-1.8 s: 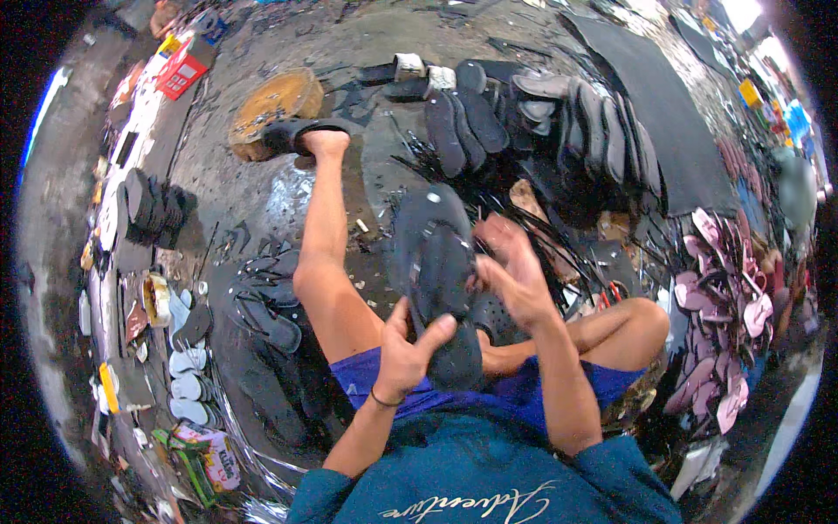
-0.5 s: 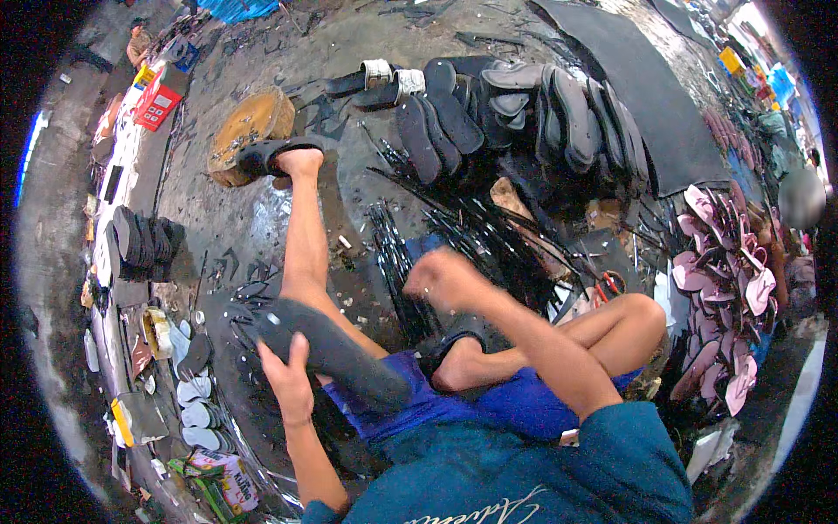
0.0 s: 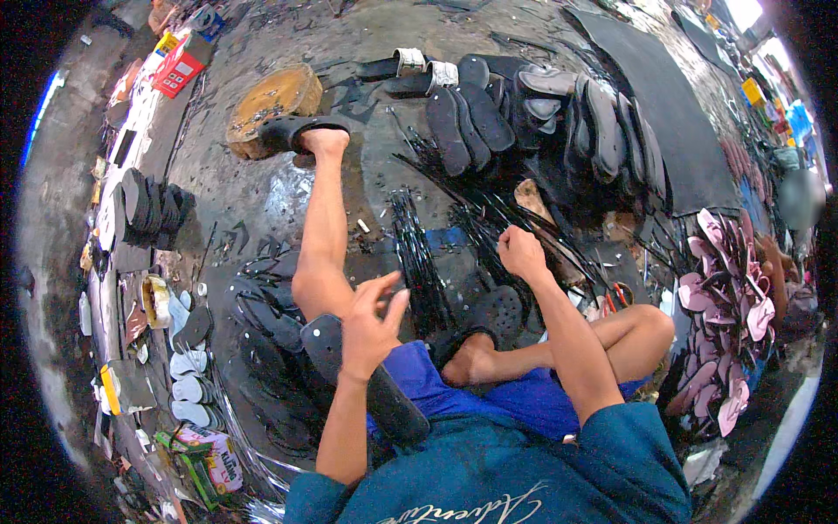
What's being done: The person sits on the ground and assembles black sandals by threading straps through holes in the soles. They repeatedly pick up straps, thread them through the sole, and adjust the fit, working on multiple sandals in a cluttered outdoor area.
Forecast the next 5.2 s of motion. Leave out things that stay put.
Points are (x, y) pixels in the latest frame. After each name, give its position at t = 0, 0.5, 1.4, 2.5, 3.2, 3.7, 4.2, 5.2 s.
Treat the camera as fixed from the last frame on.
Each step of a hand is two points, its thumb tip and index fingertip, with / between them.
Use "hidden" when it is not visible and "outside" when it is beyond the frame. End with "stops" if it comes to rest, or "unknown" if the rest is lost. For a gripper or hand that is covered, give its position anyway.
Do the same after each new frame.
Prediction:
black sandal sole: (372, 383) (372, 383) (372, 383) (372, 383) (394, 377) (397, 391) (403, 381) (403, 375)
pair of thin black straps: (504, 236) (434, 262) (417, 266) (403, 305) (404, 369) (409, 370) (424, 360) (434, 355)
left hand: (400, 297)/(383, 273) (343, 239)/(348, 231) (381, 232)/(376, 214) (389, 317)/(368, 291) (389, 382)/(369, 368) (387, 383)/(373, 370) (403, 384)/(396, 360) (409, 372)/(399, 340)
right hand: (493, 247)/(497, 245) (427, 260)/(433, 257) (432, 262)/(428, 253) (404, 307)/(402, 291) (403, 371)/(408, 360) (399, 374)/(402, 358) (419, 374)/(418, 361) (426, 353)/(435, 345)

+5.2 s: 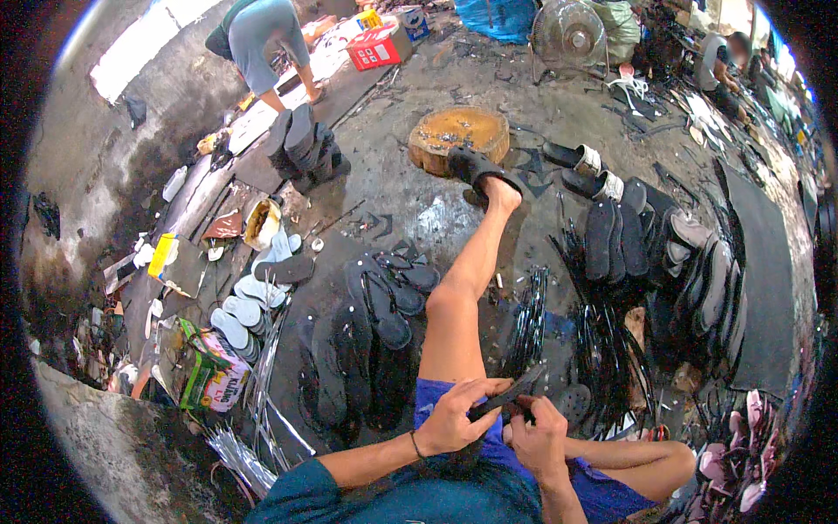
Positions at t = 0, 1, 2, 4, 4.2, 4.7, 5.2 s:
black sandal sole: (487, 413) (497, 407) (483, 415) (451, 422) stops
pair of thin black straps: (520, 409) (527, 402) (512, 402) (541, 393) (543, 391) (536, 374) (503, 387)
left hand: (498, 411)/(508, 383) (503, 418)/(496, 390) (495, 401)/(498, 383) (538, 364)/(535, 348) (538, 361)/(541, 339) (530, 361)/(530, 348) (497, 384)/(497, 379)
right hand: (515, 405)/(525, 402) (523, 405)/(533, 397) (501, 401)/(513, 393) (543, 387)/(544, 375) (550, 381)/(544, 373) (529, 376)/(536, 361) (502, 390)/(504, 382)

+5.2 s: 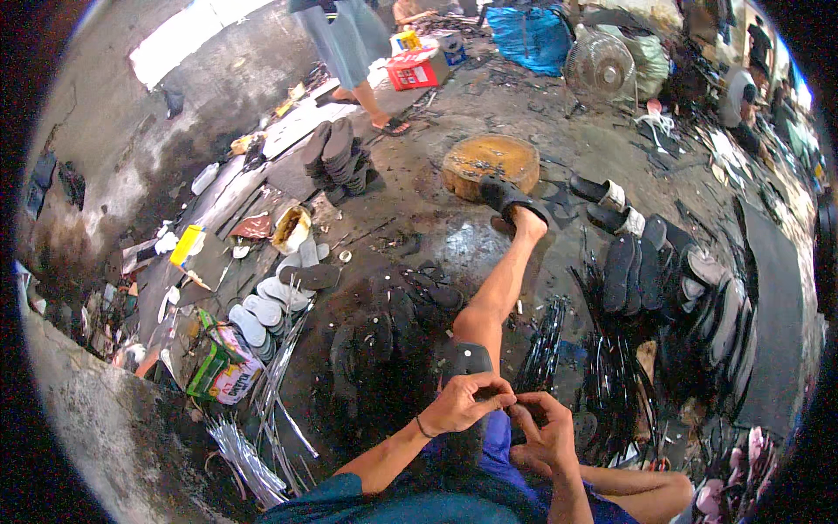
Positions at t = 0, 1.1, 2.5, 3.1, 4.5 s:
black sandal sole: (461, 432) (519, 411) (558, 424) (559, 419) (556, 345)
pair of thin black straps: (516, 406) (539, 411) (581, 430) (605, 411) (587, 363)
left hand: (511, 402)/(511, 397) (518, 407)/(517, 385) (548, 440)/(571, 405) (521, 453)/(526, 429) (545, 402)/(545, 382)
right hand: (515, 409)/(517, 402) (533, 408)/(540, 401) (570, 438)/(572, 433) (596, 412)/(603, 408) (564, 400)/(574, 396)

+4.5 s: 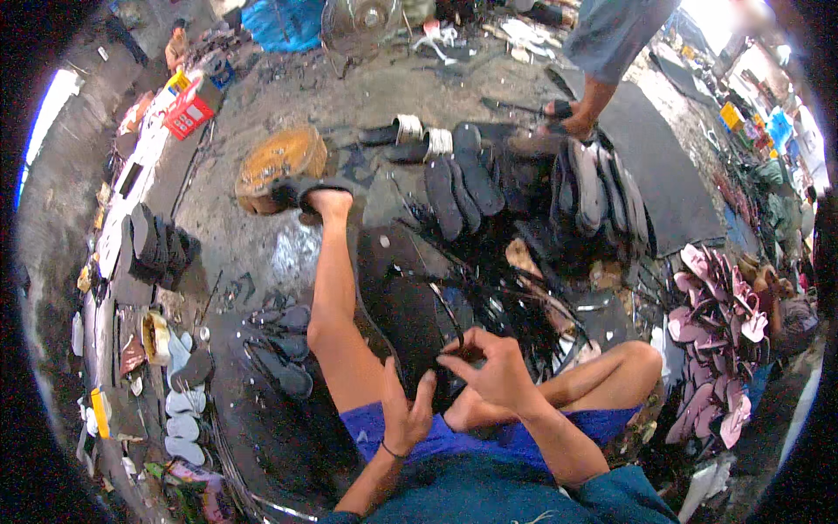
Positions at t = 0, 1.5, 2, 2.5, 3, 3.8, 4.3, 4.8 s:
black sandal sole: (403, 312) (424, 358) (414, 384) (415, 413) (423, 416) (430, 402) (471, 377) (412, 331)
pair of thin black straps: (445, 312) (495, 311) (480, 356) (442, 402) (452, 409) (468, 399) (490, 363) (427, 318)
left hand: (428, 371)/(415, 354) (403, 409)/(395, 383) (380, 424)/(371, 399) (405, 410)/(401, 401) (423, 421)/(418, 397) (412, 399)/(409, 382) (455, 425)/(462, 419) (440, 357)/(425, 333)
right hand: (445, 359)/(454, 349) (483, 324)/(479, 317) (472, 352)/(464, 343) (441, 403)/(442, 397) (441, 414)/(442, 405) (455, 408)/(458, 372) (464, 332)/(469, 315) (452, 360)/(443, 345)

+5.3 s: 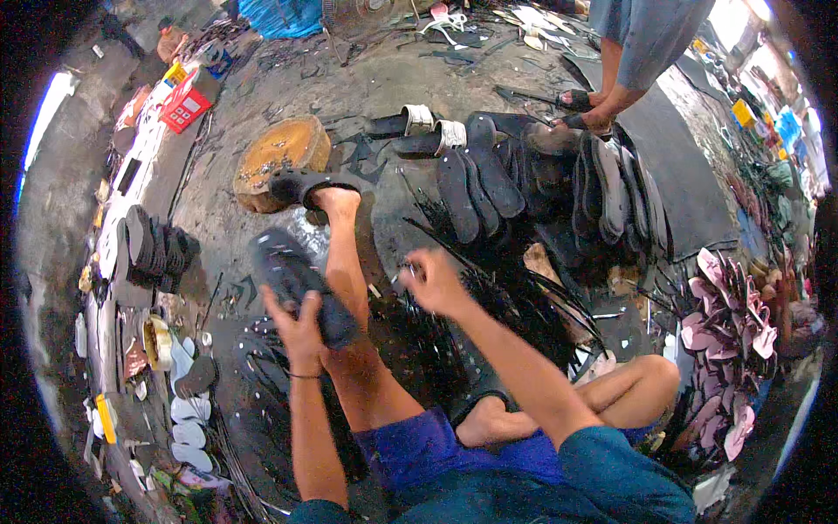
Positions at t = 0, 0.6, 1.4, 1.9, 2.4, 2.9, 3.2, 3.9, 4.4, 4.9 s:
black sandal sole: (304, 288) (285, 287) stops
black sandal sole: hidden (362, 373) (372, 435) (372, 435) (372, 435) (372, 435) (379, 437) (426, 433) (431, 436) (466, 444)
pair of thin black straps: (306, 279) (280, 282) stops
pair of thin black straps: hidden hidden (501, 309) (476, 372) (472, 394) (455, 386) (455, 390) (451, 412) (460, 421) (496, 428)
left hand: (307, 302)/(270, 289) (329, 355)/(299, 335) (438, 296)/(430, 292) (444, 340)/(427, 317) (443, 353)/(433, 328) (436, 379)/(430, 362) (368, 400)/(325, 380) (421, 432)/(408, 422) (434, 439)/(428, 423) (456, 452)/(458, 429)
right hand: (406, 271)/(413, 253) (449, 310)/(458, 307) (509, 288)/(501, 280) (480, 359)/(470, 349) (478, 386)/(468, 375) (453, 389)/(450, 372) (444, 393)/(443, 383) (434, 420)/(444, 408) (456, 432)/(462, 420) (484, 441)/(480, 417)

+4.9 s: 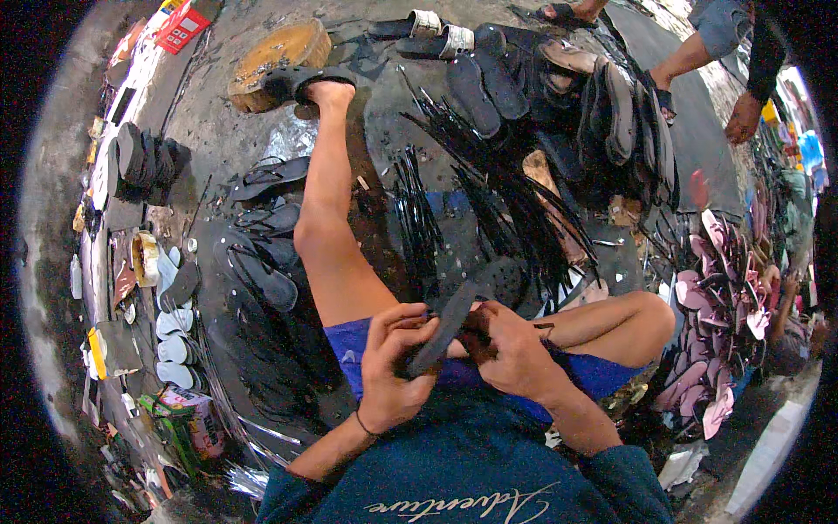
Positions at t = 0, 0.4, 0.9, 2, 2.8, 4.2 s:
black sandal sole: (443, 338) (469, 358) (415, 286) (410, 227) (387, 238) (420, 247)
pair of thin black straps: (479, 330) (520, 356) (447, 265) (478, 230) (462, 219) (483, 208)
left hand: (433, 351)/(436, 321) (444, 355)/(455, 332) (419, 320)/(408, 294) (423, 315)/(418, 288) (417, 312)/(403, 278) (434, 314)/(425, 271)
right hand: (465, 345)/(463, 315) (497, 370)/(488, 337) (455, 268)/(454, 258) (436, 298)/(448, 286) (439, 289)/(451, 271) (469, 288)/(463, 269)

